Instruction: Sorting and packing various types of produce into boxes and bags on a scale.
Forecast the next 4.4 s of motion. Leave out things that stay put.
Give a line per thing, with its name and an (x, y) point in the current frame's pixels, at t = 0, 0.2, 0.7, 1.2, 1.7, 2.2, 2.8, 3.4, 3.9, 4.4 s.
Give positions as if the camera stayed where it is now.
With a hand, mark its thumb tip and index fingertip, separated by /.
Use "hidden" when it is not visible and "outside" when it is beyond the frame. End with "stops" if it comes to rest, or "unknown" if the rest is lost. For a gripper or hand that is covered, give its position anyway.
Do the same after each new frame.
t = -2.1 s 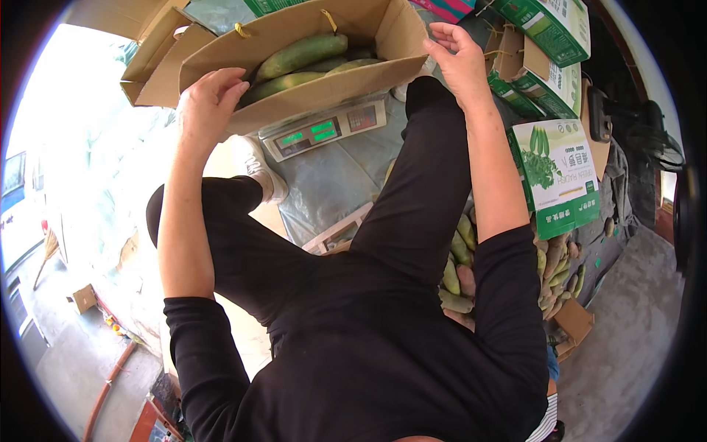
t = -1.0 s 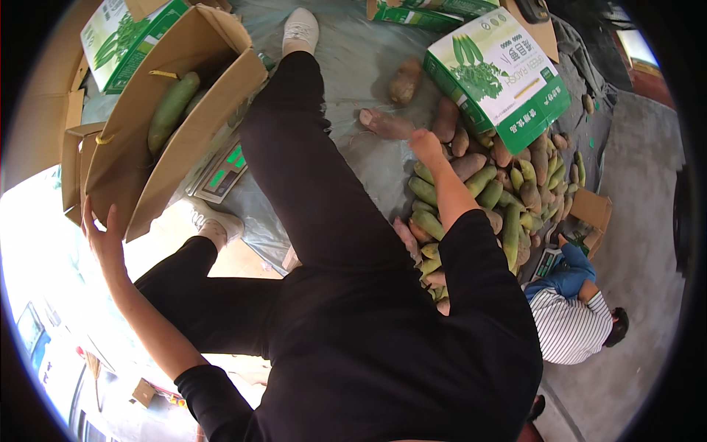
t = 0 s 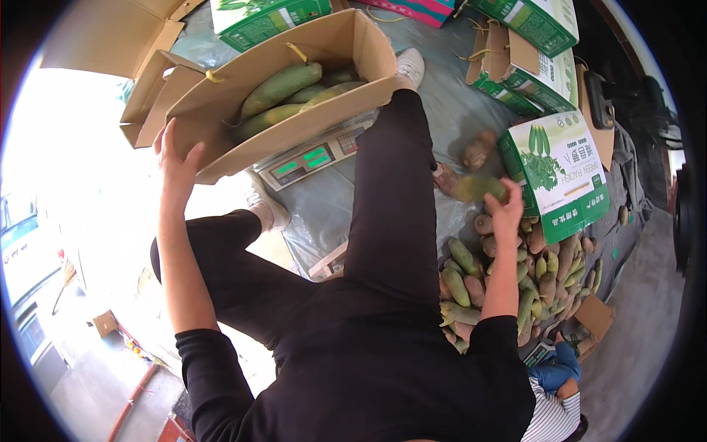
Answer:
open cardboard produce box with yellow handles: (282, 94) (271, 97) (257, 107) (257, 112) (262, 111) (265, 102) (274, 100) (185, 183) (214, 307) (220, 318)
plump green radish: (481, 188) (499, 115) (269, 85) (328, 97) stops
left hand: (198, 146)/(174, 119) (198, 147)/(172, 121) (203, 149)/(176, 121) (197, 141)/(168, 118) (190, 142)/(158, 123) (193, 143)/(159, 132) (208, 138)/(198, 149) (171, 230)/(171, 234) (206, 339)/(205, 341) (193, 332)/(182, 335)
right hand: (487, 197)/(501, 181) (517, 142)/(540, 119) (269, 93)/(273, 58) (381, 17)/(390, 7) (381, 28)/(397, 21) (377, 46)/(390, 41) (384, 48)/(401, 51) (244, 97)/(266, 87) (219, 262)/(221, 257) (202, 283)/(205, 272)

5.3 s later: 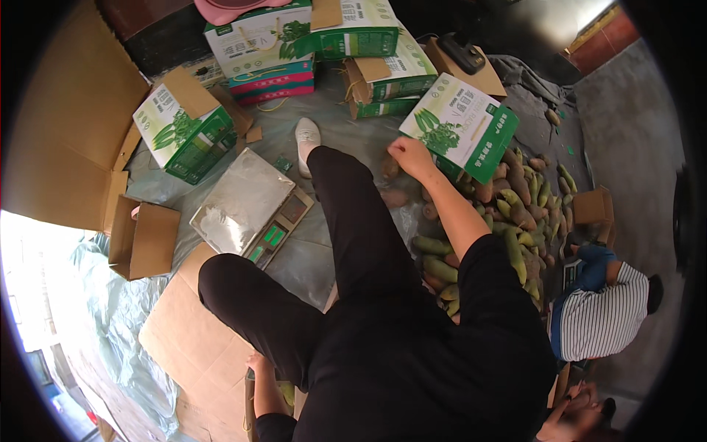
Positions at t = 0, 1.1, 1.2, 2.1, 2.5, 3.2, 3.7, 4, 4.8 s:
green and white printed box with lid: (458, 127) (464, 123) (466, 121) (332, 85) (235, 143) (192, 185) (211, 178) (215, 180) (217, 182)
left hand: (270, 358)/(259, 355) (211, 353)/(209, 349) (205, 350)/(203, 345) (192, 237)/(181, 216) (210, 222)/(187, 200) (153, 250)/(161, 245) (222, 245)/(202, 220) (230, 241)/(222, 221) (217, 241)/(213, 230)
right hand: (390, 148)/(393, 149) (458, 155)/(460, 158) (463, 149)/(463, 151) (411, 25)/(398, 20) (191, 138)/(189, 135) (242, 189)/(241, 186) (254, 195)/(254, 198) (278, 169)/(273, 167) (425, 247)/(423, 237)

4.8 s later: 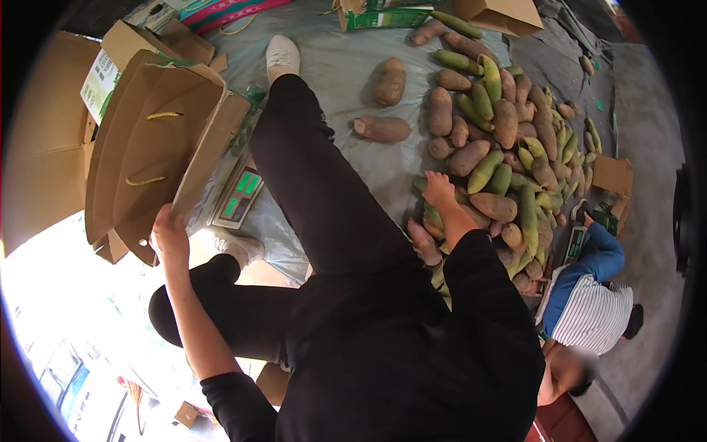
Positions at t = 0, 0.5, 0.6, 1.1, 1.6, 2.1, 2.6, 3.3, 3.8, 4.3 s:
dark green radish: (426, 185) (443, 190) (437, 190) (401, 90) (166, 110) (200, 121) (218, 128) stops
reddish-brown radish with pale tip: (382, 129) (382, 129) (382, 129) (382, 129) (382, 129) (382, 129) (382, 129) (387, 130) (342, 56) (172, 152)
left hand: (179, 217)/(172, 205) (186, 217)/(179, 206) (187, 216)/(180, 207) (186, 218)/(185, 209) (186, 217)/(182, 206) (186, 218)/(179, 207) (185, 216)/(179, 208) (185, 219)/(181, 212) (187, 218)/(184, 210) (191, 216)/(187, 208)
right hand: (428, 189)/(428, 177) (422, 189)/(419, 185) (421, 189)/(418, 181) (406, 95)/(419, 70) (159, 115)/(150, 71) (192, 120)/(189, 108) (391, 116)/(390, 105) (388, 139)/(389, 122) (343, 82)/(348, 38) (194, 144)/(169, 132)

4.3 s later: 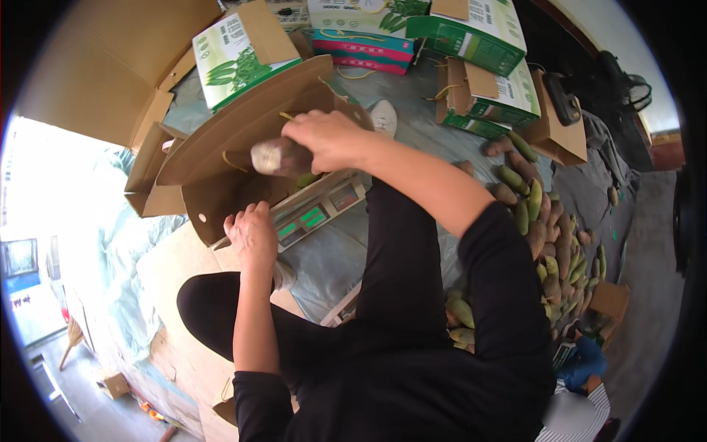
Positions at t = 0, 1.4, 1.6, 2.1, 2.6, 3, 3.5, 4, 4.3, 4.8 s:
reddish-brown radish with pale tip: (283, 157) (326, 170) stops
large brown radish: (463, 169) (454, 184) (455, 184) (454, 173) (326, 119) (256, 184) (251, 193) (263, 182) stops
left hand: (265, 221)/(264, 213) (260, 223)/(260, 218) (259, 224)/(259, 220) (264, 222)/(265, 216) (262, 220)/(267, 216) (267, 219)/(271, 216) (267, 220)/(271, 218) (261, 218)/(262, 212) (258, 221)/(255, 211) (252, 222)/(249, 215)
right hand: (313, 162)/(293, 139) (454, 186)/(471, 192) (451, 182)/(469, 192) (459, 180)/(463, 177) (362, 147)/(351, 91) (276, 194)/(262, 161) (268, 197)/(249, 171) (390, 122)/(389, 107) (415, 224)/(424, 212) (371, 256)/(383, 239)

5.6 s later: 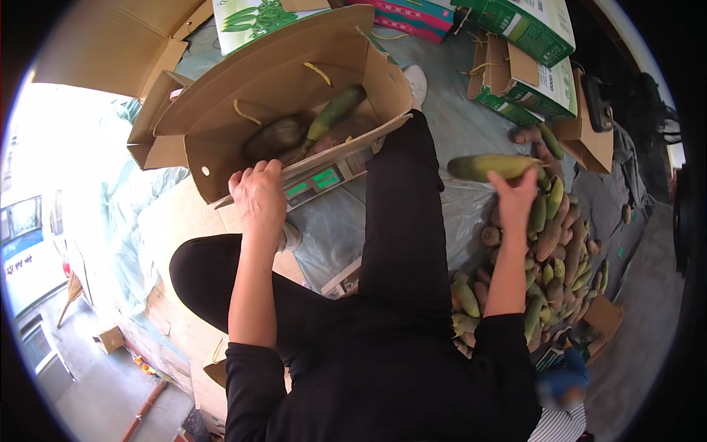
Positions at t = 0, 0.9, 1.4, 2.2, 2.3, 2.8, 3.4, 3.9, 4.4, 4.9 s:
green and white printed box with lid: (285, 105) (280, 114) (285, 114) (286, 113) (283, 110) (283, 110) (278, 110) (291, 118) (279, 128) (286, 116)
slender yellow-green radish: (494, 168) (311, 137) (319, 120) stops
thick green radish: (465, 297) (465, 297) (465, 297) (463, 284) (468, 276) (513, 163) (343, 115) (346, 110) stops
left hand: (270, 180)/(276, 173) (275, 176)/(276, 173) (269, 174)/(265, 160) (271, 181)/(270, 168) (272, 180)/(272, 169) (271, 179)/(277, 175) (273, 180)/(279, 175) (281, 181)/(279, 163) (271, 186)/(262, 158) (264, 179)/(255, 153)
right hand: (492, 175)/(512, 161) (329, 118)/(334, 102) (487, 222)/(492, 214) (458, 291)/(469, 277) (465, 283)/(477, 267) (515, 183)/(547, 155) (373, 105)/(394, 66) (475, 207)/(481, 197) (446, 292)/(454, 285) (441, 296)/(449, 294)

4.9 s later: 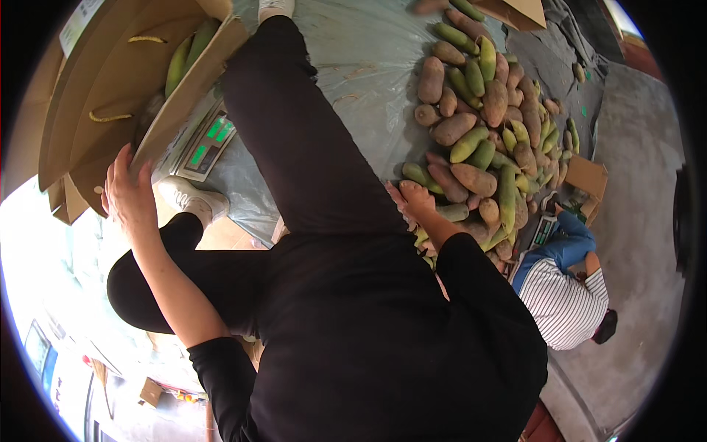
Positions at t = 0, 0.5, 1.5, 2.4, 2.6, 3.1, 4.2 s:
oval brown radish: (473, 179) (474, 178) outside (156, 134) stops
left hand: (144, 163)/(126, 144) (146, 170)/(127, 150) (145, 172)/(142, 165) (145, 169)/(143, 161) (150, 165)/(139, 154) (152, 164)/(138, 154) (147, 177)/(133, 166)
right hand: (399, 198)/(408, 193) (466, 175)/(471, 166) (305, 34)/outside (348, 38)/(347, 16) (424, 148)/(426, 135) (401, 200)/(403, 189) (444, 193)/(452, 174)

